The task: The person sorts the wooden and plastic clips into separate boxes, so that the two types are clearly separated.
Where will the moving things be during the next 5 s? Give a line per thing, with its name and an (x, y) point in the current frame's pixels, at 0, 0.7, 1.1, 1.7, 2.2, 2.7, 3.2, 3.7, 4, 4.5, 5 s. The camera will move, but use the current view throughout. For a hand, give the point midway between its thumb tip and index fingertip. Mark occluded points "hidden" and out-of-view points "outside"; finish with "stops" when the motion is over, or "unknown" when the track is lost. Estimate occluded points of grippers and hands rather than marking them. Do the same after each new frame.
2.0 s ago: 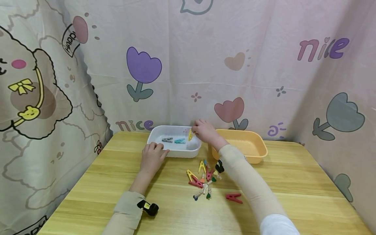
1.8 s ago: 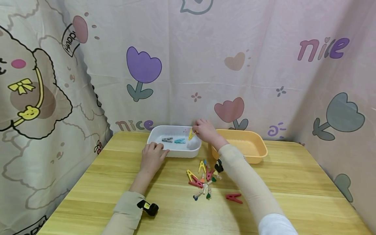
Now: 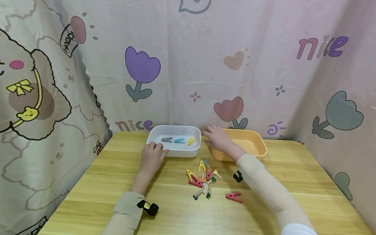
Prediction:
yellow plastic clip: (202, 166) (202, 166) (202, 166) (202, 166) (202, 166) (200, 167) (197, 168) (194, 166) (193, 163) (192, 156) (190, 148)
right hand: (199, 139) (208, 146) (208, 155) (201, 164) (198, 165) (197, 165) (195, 166) (193, 165) (191, 162) (190, 155) (189, 149)

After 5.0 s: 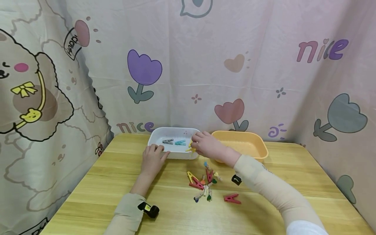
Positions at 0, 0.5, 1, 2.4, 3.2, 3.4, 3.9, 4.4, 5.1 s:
yellow plastic clip: (190, 150) (188, 142) (187, 134) (185, 128) (187, 140) stops
right hand: (190, 150) (188, 142) (186, 136) (183, 131) (183, 130) (183, 130) (186, 132) (189, 137) (194, 145)

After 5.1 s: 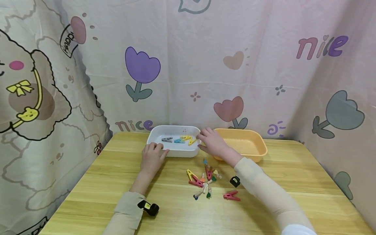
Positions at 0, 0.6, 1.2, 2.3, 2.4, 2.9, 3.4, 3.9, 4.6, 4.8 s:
red plastic clip: (209, 173) (209, 173) (209, 173) (208, 174) (208, 174) (208, 170) (206, 164) (204, 155) (195, 144) (192, 141)
right hand: (193, 144) (198, 154) (201, 165) (204, 174) (203, 174) (203, 172) (202, 166) (199, 157) (192, 146) (189, 143)

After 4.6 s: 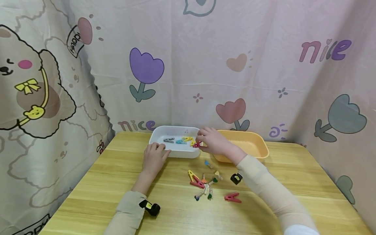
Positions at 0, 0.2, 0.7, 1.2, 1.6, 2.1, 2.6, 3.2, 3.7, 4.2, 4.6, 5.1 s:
red plastic clip: (197, 145) (194, 141) (187, 135) (183, 133) (179, 133) (173, 132) (170, 133) (170, 145) stops
right hand: (194, 147) (191, 144) (184, 138) (180, 136) (175, 136) (169, 135) (166, 136) (162, 135) (166, 134) (170, 134) (173, 136) (180, 140)

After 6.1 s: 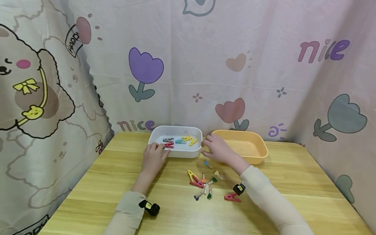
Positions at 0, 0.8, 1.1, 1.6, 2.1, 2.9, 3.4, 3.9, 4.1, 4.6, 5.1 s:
right hand: (198, 151) (212, 164) (215, 170) (221, 179) (226, 186) (232, 196) (232, 197) (232, 196) (232, 196) (232, 192) (231, 191)

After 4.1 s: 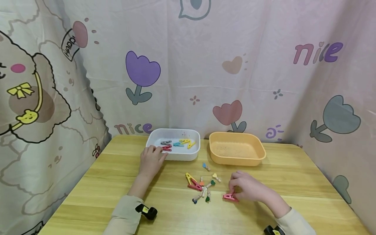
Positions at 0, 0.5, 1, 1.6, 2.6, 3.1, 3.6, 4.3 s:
red plastic clip: (231, 197) (231, 193) (230, 193) (222, 183) (204, 156) (193, 143) (186, 138) (181, 137)
right hand: (230, 198) (231, 194) (229, 193) (221, 183) (203, 156) (192, 143) (184, 138) (179, 137)

